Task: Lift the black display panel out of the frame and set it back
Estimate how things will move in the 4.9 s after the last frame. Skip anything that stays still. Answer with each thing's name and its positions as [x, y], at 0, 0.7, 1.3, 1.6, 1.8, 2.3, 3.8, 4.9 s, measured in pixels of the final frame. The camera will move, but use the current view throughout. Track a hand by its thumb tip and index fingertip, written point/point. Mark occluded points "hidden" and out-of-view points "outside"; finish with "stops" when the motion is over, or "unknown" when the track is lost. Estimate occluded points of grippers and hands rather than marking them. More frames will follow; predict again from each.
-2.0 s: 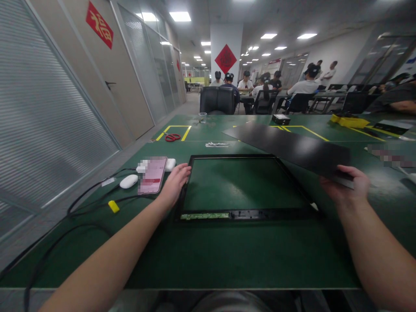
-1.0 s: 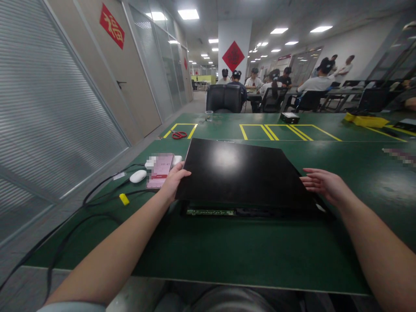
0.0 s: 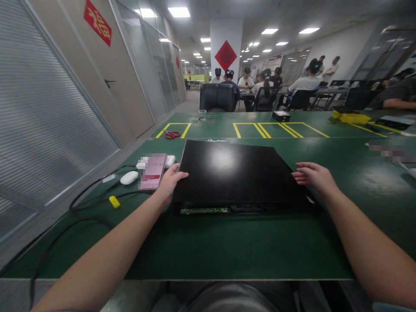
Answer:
left hand: [189, 175]/[185, 166] [180, 170]/[177, 164] [191, 175]/[189, 168] [186, 172]/[186, 164] [191, 175]/[191, 167] [194, 176]/[193, 169] stops
right hand: [295, 171]/[294, 165] [294, 166]/[293, 164] [294, 169]/[294, 168] [289, 169]/[290, 169] [293, 169]/[293, 169] [296, 170]/[295, 169] [294, 174]/[291, 172] [293, 175]/[290, 175]

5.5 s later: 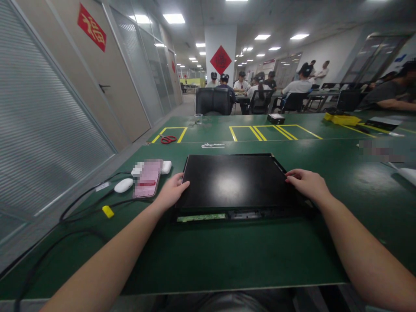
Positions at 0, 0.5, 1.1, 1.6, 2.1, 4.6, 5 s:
left hand: [191, 183]/[190, 174] [192, 182]/[190, 174] [192, 181]/[190, 175] [193, 182]/[189, 175] [190, 182]/[190, 174] [186, 186]/[182, 175] [184, 187]/[183, 182]
right hand: [288, 179]/[285, 178] [289, 178]/[286, 178] [290, 178]/[286, 179] [290, 178]/[286, 178] [289, 178]/[286, 177] [299, 175]/[295, 175] [293, 179]/[289, 180]

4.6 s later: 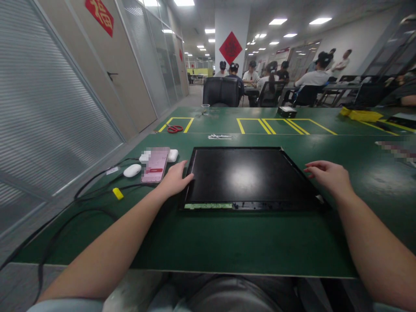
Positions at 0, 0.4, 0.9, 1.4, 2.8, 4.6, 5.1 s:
black display panel: [244, 172] [244, 172] [244, 172] [242, 169] [239, 167] [277, 159] [296, 158]
left hand: [192, 175]/[188, 164] [190, 175]/[189, 171] [188, 176]/[193, 174] [190, 169]/[191, 160] [195, 168]/[198, 159] [195, 169]/[199, 167] [201, 184]/[200, 172]
right hand: [309, 169]/[305, 170] [303, 174]/[297, 174] [300, 176]/[295, 175] [299, 176]/[296, 175] [296, 177]/[293, 175] [334, 163]/[338, 160] unknown

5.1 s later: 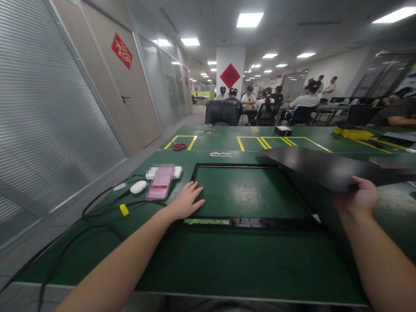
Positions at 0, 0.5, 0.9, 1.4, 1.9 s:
black display panel: [294, 175] [313, 174] [330, 173] [326, 176] [326, 176]

